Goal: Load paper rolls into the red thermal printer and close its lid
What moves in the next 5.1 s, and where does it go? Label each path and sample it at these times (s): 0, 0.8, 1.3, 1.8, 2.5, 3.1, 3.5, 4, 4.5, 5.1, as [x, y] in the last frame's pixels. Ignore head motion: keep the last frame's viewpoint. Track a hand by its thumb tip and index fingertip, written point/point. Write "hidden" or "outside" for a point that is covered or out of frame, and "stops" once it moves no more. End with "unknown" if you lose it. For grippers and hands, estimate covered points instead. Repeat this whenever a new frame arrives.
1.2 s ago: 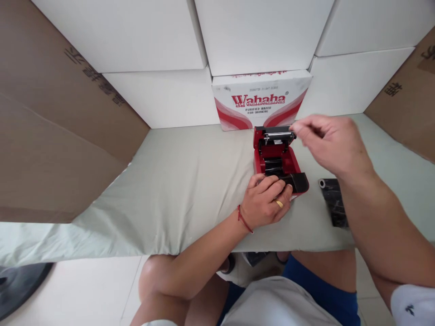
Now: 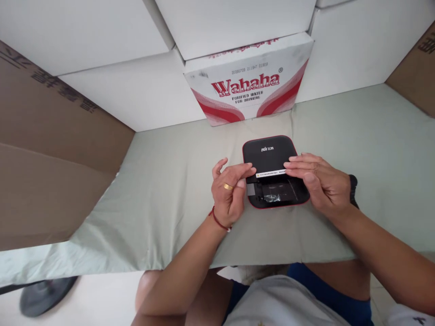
red and black thermal printer with hinged lid: [273, 171] [283, 179] [279, 176] [269, 175] [266, 180] [266, 180] [266, 180] [266, 180] [266, 180] [268, 172]
black paper roll with white core: [269, 170] [269, 170] [269, 170] [269, 171] [288, 196] [312, 228] stops
black paper roll with white core: [353, 188] [353, 188] [353, 188] [353, 188] [353, 188] [345, 196] [312, 184] [270, 168] [266, 175] [268, 176]
left hand: [241, 181]/[255, 167] [252, 182]/[239, 146] [254, 188]/[240, 146] [252, 171]/[248, 153] [251, 170]/[248, 154] [251, 170]/[248, 154] [245, 169]/[239, 156] [275, 220]/[287, 201] [283, 220]/[299, 201] [283, 216]/[300, 202]
right hand: [307, 174]/[283, 176] [302, 210]/[284, 200] [300, 209]/[284, 205] [275, 162]/[273, 165] unknown

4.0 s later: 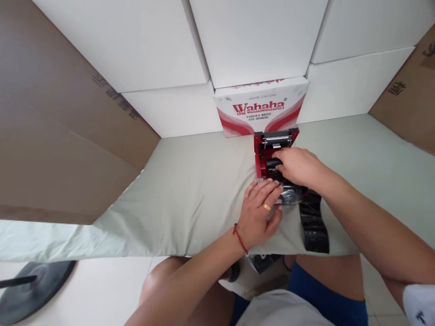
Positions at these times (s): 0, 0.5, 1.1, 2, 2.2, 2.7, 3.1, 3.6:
left hand: [280, 208]/[289, 189] [286, 208]/[299, 192] [285, 204]/[299, 193] [254, 178]/[262, 165] [255, 178]/[265, 172] [262, 181]/[246, 154] [264, 179]/[251, 157] [260, 180]/[253, 173]
right hand: [279, 165]/[273, 162] [276, 158]/[271, 158] [301, 151]/[285, 146] [306, 169]/[286, 166] [304, 168]/[285, 169] [307, 194]/[287, 187] [299, 195]/[286, 192] [275, 170]/[276, 170]

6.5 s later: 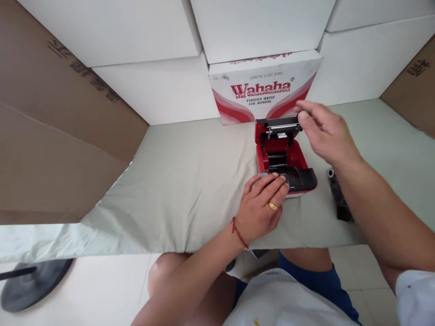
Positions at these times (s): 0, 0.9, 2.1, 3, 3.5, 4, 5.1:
black paper roll with white core: [277, 162] hidden [283, 162] [304, 186] [317, 201] stops
black paper roll with white core: [339, 191] [339, 191] [339, 191] [339, 191] [343, 184] hidden [278, 163]
left hand: [280, 202]/[294, 185] [263, 177]/[269, 157] [277, 192]/[254, 158] [259, 192]/[257, 186] [248, 190]/[250, 192] [247, 180]/[255, 184] [282, 203]/[295, 189]
right hand: [302, 113]/[294, 103] [309, 168]/[297, 173] [285, 156]/[279, 162] unknown

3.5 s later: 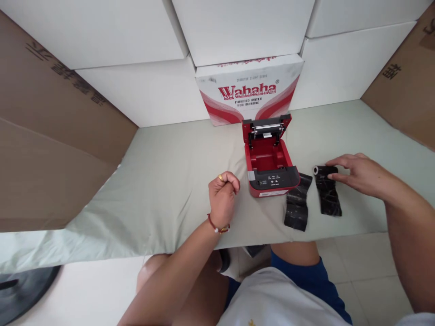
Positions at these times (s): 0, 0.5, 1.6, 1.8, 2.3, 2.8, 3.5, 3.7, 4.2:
black paper roll with white core: [326, 180] hidden [261, 162] [261, 162] hidden hidden hidden hidden [256, 154]
left hand: [234, 189]/[236, 191] [232, 180]/[240, 183] [266, 201]/[277, 186] [267, 203]/[280, 188] [267, 202]/[280, 190] [241, 178]/[244, 153] [250, 175]/[233, 145] [249, 178]/[232, 147] [246, 175]/[236, 163]

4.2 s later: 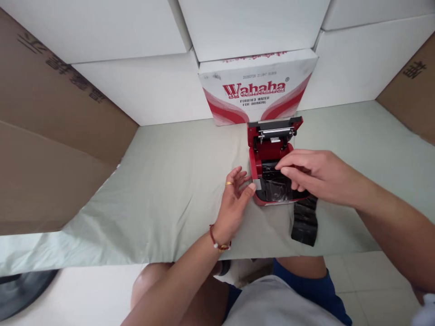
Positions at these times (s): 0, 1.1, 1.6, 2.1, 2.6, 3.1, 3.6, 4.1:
black paper roll with white core: [305, 216] [305, 216] [309, 207] [285, 178] [270, 166] stops
black paper roll with white core: [272, 170] [342, 190] [341, 194] stops
left hand: [253, 182]/[241, 167] [280, 250]/[279, 248] [281, 247]/[280, 245] [265, 220]/[279, 217] [264, 217]/[273, 200] [271, 219]/[289, 198] [273, 217]/[290, 195] [274, 209]/[287, 200]
right hand: [283, 170]/[277, 177] [345, 176]/[341, 174] [314, 193]/[309, 188] [282, 168]/[274, 162] [274, 159]/[266, 154] [268, 159]/[266, 156] [298, 199]/[283, 187] [316, 120]/[309, 107]

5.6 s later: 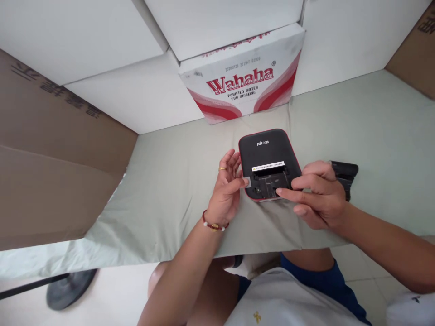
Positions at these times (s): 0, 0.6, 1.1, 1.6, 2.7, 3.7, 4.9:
black paper roll with white core: [265, 161] [265, 161] [264, 161] [331, 171] [306, 212] stops
black paper roll with white core: [345, 176] [345, 176] [345, 176] hidden hidden [260, 161] hidden
left hand: [248, 176]/[236, 150] [248, 177]/[240, 166] [270, 204]/[240, 159] [270, 202]/[246, 160] [247, 194]/[234, 168] [265, 207]/[281, 184] [245, 178]/[246, 158]
right hand: [295, 209]/[274, 195] [276, 155]/[275, 164] [269, 157]/[268, 156] [330, 156]/[332, 152] unknown

